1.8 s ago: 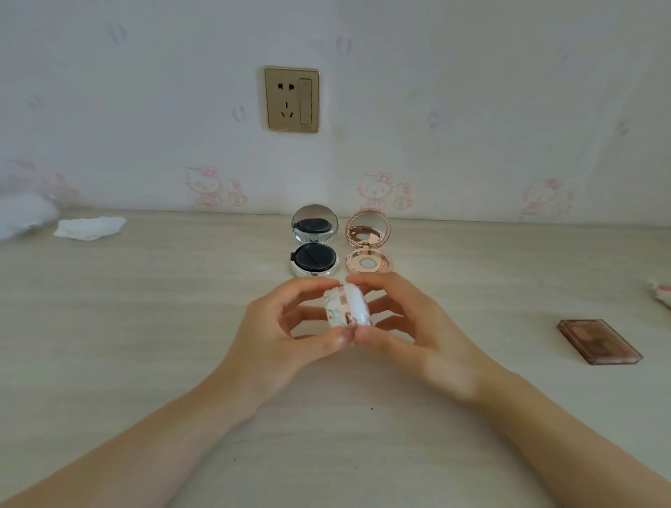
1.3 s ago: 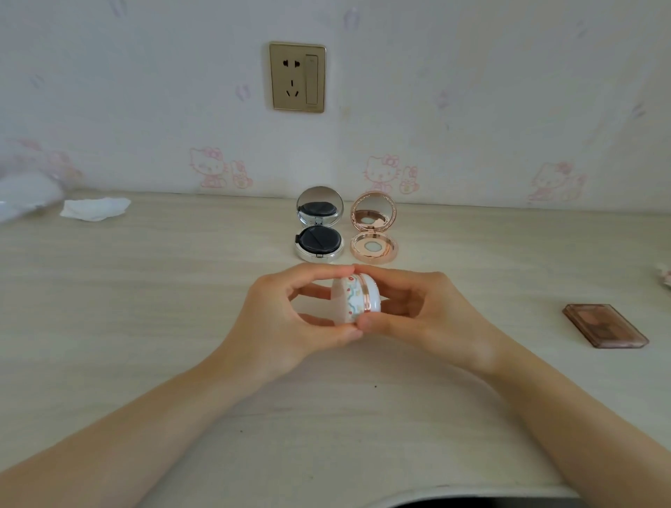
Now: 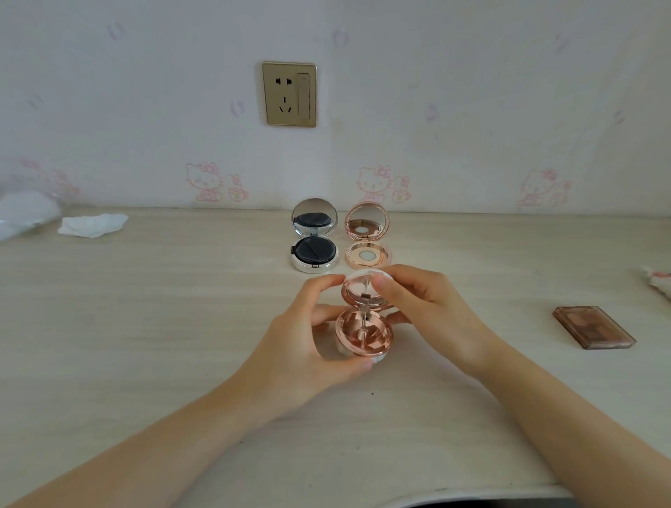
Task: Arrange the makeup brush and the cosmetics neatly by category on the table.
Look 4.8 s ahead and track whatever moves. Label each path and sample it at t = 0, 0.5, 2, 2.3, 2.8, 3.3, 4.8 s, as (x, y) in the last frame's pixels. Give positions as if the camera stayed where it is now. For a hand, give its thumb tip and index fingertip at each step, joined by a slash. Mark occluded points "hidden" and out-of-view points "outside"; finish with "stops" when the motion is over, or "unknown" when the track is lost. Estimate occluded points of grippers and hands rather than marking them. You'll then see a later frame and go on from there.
white floral round compact with rose-gold interior: (365, 323) (369, 331) (403, 313) (429, 281) (425, 249) (421, 242) (420, 240)
left hand: (379, 369)/(352, 281) (386, 376)/(359, 283) (413, 349)/(390, 264) (439, 305)/(421, 244) (426, 260)/(418, 214) (420, 253)/(413, 229) (586, 347)/(561, 291)
right hand: (374, 276)/(353, 279) (374, 276)/(359, 289) (407, 347)/(425, 274) (433, 304)/(445, 249) (434, 268)/(434, 240) (429, 259)/(426, 244) (604, 339)/(586, 287)

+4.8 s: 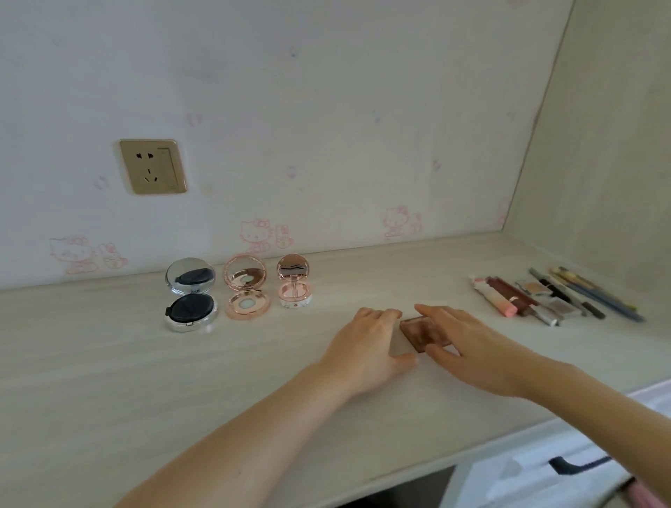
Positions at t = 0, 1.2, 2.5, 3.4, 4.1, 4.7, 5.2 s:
brown four-shade eyeshadow palette: (424, 333) (310, 306) (191, 347) (221, 371) (197, 366) (192, 351) (187, 350)
left hand: (416, 352)/(399, 308) (312, 310)/(299, 288) (167, 355)/(176, 318) (203, 398)/(198, 339) (179, 391)/(168, 327) (167, 364)/(160, 321) (158, 360)/(163, 323)
right hand: (426, 342)/(412, 302) (315, 318)/(305, 302) (217, 334)/(199, 326) (241, 317)/(225, 316) (203, 325)/(184, 321) (202, 312)/(199, 306) (201, 306)/(202, 294)

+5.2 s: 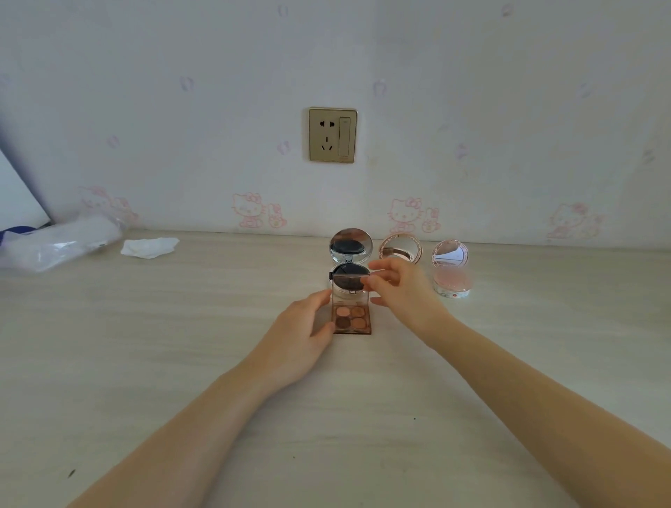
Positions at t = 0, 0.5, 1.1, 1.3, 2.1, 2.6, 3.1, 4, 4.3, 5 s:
orange single eyeshadow in clear case: outside outside outside outside outside outside outside (583, 300) (483, 320) (470, 336)
left hand: (331, 320)/(335, 286) (363, 325)/(378, 309) (599, 375)/(616, 365) (653, 376)/outside outside outside outside (572, 287)/(578, 298) (480, 306)/(482, 309) (467, 336)/(472, 321)
right hand: (370, 277)/(369, 265) (443, 321)/(433, 302) outside outside outside outside outside (580, 315)/(576, 296) (480, 336)/(484, 316) (463, 357)/(470, 305)

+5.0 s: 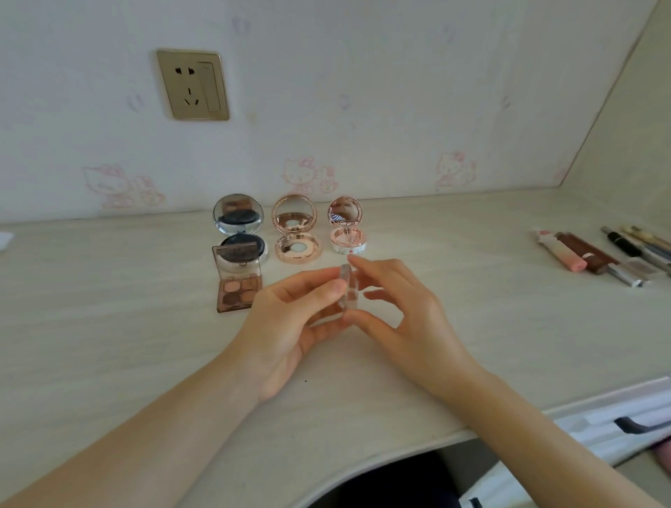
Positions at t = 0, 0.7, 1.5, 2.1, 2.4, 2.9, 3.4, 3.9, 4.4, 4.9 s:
orange single eyeshadow in clear case: (347, 287) (346, 289) (356, 297) (353, 293) (349, 296) (324, 298) (311, 290) (309, 283) (308, 282) (299, 284)
left hand: (343, 288)/(352, 272) (344, 293)/(347, 270) (360, 321)/(361, 270) (335, 288)/(337, 281) (334, 295)/(334, 274) (306, 321)/(306, 304) (291, 318)/(292, 307) (286, 307)/(288, 303) (291, 295)/(290, 290) (405, 288)/(402, 280)
right hand: (347, 309)/(349, 256) (345, 309)/(346, 265) (364, 293)/(347, 284) (368, 288)/(365, 280) (359, 276)/(351, 278) (322, 263)/(313, 273) (310, 255)/(298, 260) (306, 248)/(293, 250) (323, 244)/(309, 242) (466, 271)/(450, 263)

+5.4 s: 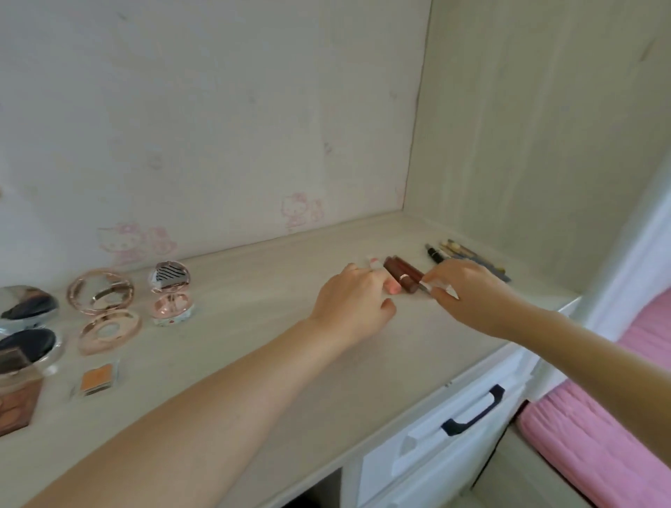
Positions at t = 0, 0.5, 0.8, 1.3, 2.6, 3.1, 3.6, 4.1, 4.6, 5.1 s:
mauve single eyeshadow in clear case: (438, 283) (449, 279) (452, 277) (442, 251) (138, 365) (118, 373) (116, 376) (141, 379) (155, 392) (160, 391)
left hand: (386, 297)/(391, 286) (464, 281)/(432, 271) (463, 280)/(436, 274) (446, 264)/(435, 239) (159, 357)/(179, 341) (135, 380)/(154, 342) (128, 376)/(148, 342) (163, 378)/(156, 351) (175, 402)/(166, 365) (175, 394)/(164, 363)
right hand: (434, 287)/(425, 286) (456, 285)/(441, 261) (452, 284)/(437, 268) (451, 263)/(445, 239) (138, 393)/(148, 336) (138, 387)/(143, 349) (166, 375)/(160, 344) (203, 338)/(185, 332) (184, 337)/(164, 342) (195, 343)/(176, 338)

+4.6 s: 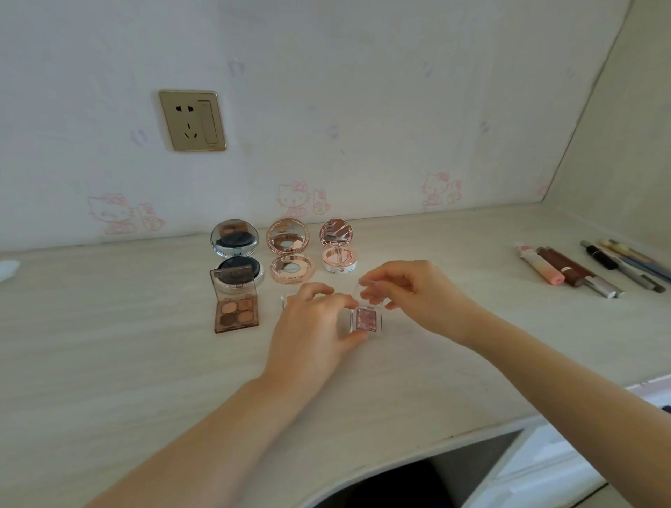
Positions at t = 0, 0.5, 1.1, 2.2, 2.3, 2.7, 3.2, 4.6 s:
mauve single eyeshadow in clear case: (367, 319) (364, 321) (353, 297) stops
left hand: (368, 334)/(359, 302) (366, 328)/(354, 301) (354, 296)/(342, 279) (323, 300)/(328, 295) (323, 299)/(327, 295) (323, 302)/(325, 298) (346, 303)/(348, 297) (554, 262)/(534, 247)
right hand: (376, 282)/(361, 283) (377, 290)/(362, 283) (364, 266)/(352, 268) (365, 263)/(353, 265) (363, 264)/(352, 265) (364, 264)/(353, 265) (383, 264)/(374, 260) (596, 261)/(581, 258)

